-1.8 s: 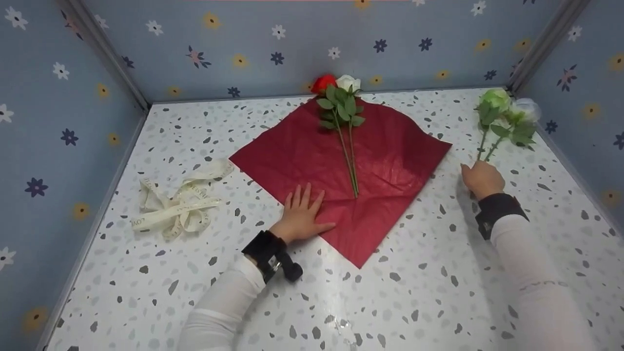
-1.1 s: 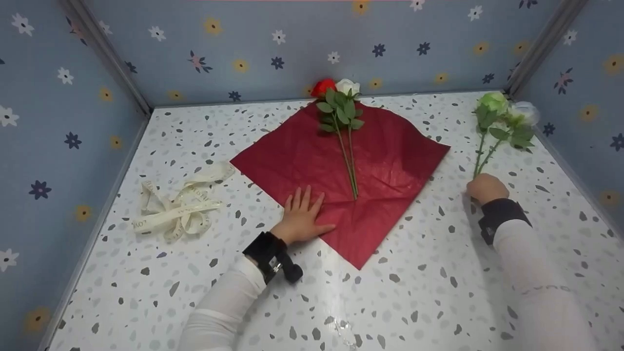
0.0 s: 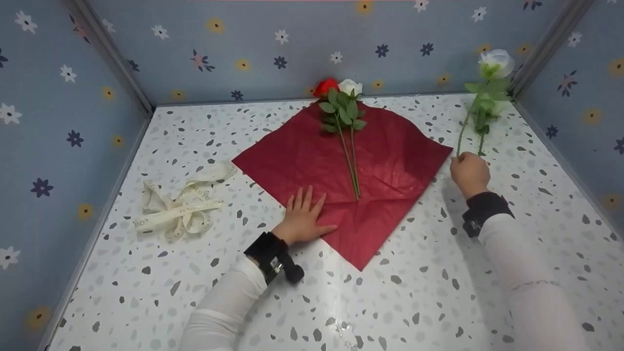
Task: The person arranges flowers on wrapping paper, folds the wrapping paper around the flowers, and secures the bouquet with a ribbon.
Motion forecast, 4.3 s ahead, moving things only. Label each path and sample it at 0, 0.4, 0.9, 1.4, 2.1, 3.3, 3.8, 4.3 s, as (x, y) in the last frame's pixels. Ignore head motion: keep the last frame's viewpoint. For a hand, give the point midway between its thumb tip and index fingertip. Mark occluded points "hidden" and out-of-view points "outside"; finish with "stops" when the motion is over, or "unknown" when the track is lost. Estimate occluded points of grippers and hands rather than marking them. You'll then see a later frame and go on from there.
pale blue-white rose: (482, 96) (423, 73) (372, 76) (335, 103) (320, 117) stops
right hand: (449, 156) (407, 146) (372, 150) (348, 165) (348, 177) (356, 169) (382, 164) (418, 167)

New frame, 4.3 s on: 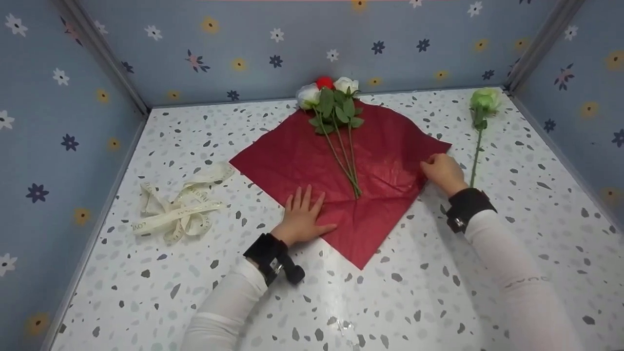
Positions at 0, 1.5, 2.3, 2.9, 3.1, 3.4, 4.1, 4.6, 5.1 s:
light green rose: (481, 126) (479, 127) (455, 93) (393, 62) (381, 69) (366, 81) (343, 102) (335, 107) (335, 108)
right hand: (417, 164) (461, 190) (439, 160) (390, 143) (379, 147) (366, 153) (353, 166) (351, 171) (351, 178)

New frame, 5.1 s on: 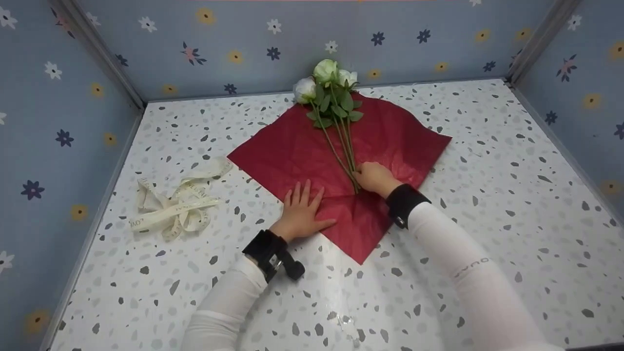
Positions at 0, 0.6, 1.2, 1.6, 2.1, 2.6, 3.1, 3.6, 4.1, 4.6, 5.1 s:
dark red wrapping paper: (344, 167) (344, 167) (344, 167) (344, 167) (344, 164) (344, 161) (342, 153) stops
right hand: (351, 172) (361, 182) (392, 195) (389, 192) (394, 185) (394, 187) (396, 183) (397, 178) (403, 176) (397, 173) (350, 182)

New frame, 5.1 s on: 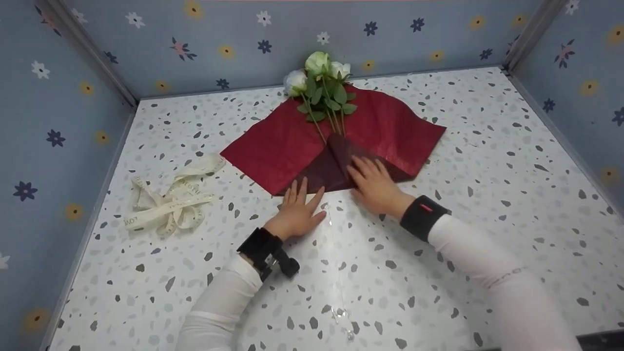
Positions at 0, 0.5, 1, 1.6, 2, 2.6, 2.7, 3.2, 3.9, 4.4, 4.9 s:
dark red wrapping paper: (334, 146) (335, 146) (335, 146) (335, 146) (335, 146) (335, 145) (335, 145) (335, 145) (332, 146) (330, 150) (349, 146)
left hand: (318, 195) (318, 195) (299, 197) (286, 184) (299, 176) (284, 166) (276, 162) (304, 175) (300, 181) (304, 177) (321, 172)
right hand: (344, 175) (349, 180) (395, 175) (359, 165) (339, 173) unknown

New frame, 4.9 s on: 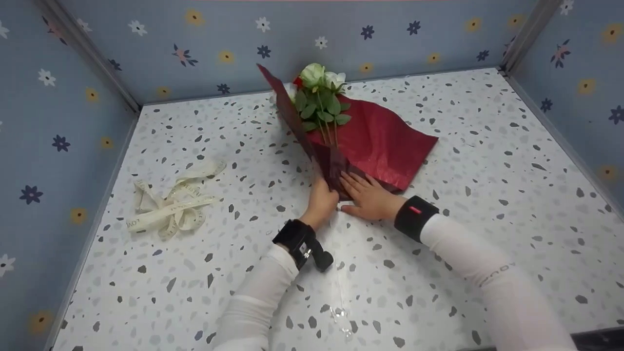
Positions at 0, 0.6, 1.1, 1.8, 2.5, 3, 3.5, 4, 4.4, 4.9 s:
dark red wrapping paper: (347, 147) (352, 144) (351, 144) (351, 144) (352, 150) (352, 165) (354, 168) stops
left hand: (319, 174) (336, 173) (334, 175) unknown
right hand: (333, 189) (344, 187) (335, 174) (348, 175) (380, 155) (338, 188) (340, 193) (340, 201) stops

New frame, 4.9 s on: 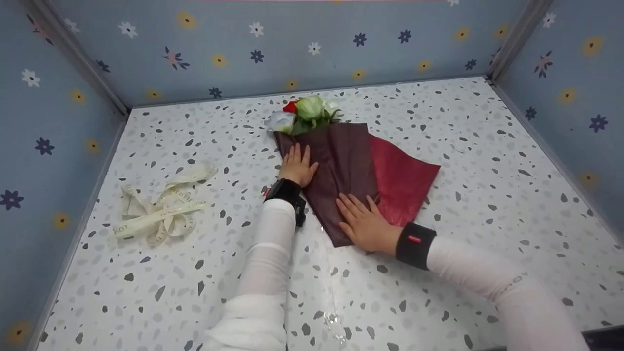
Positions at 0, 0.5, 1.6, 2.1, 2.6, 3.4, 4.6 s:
dark red wrapping paper: (349, 179) (349, 179) (349, 179) (349, 179) (349, 176) (348, 169) (315, 172)
left hand: (307, 150) (289, 143) (334, 209) (339, 215) (340, 217) (332, 219) (325, 229)
right hand: (331, 208) (331, 209) (334, 202) (370, 193) unknown

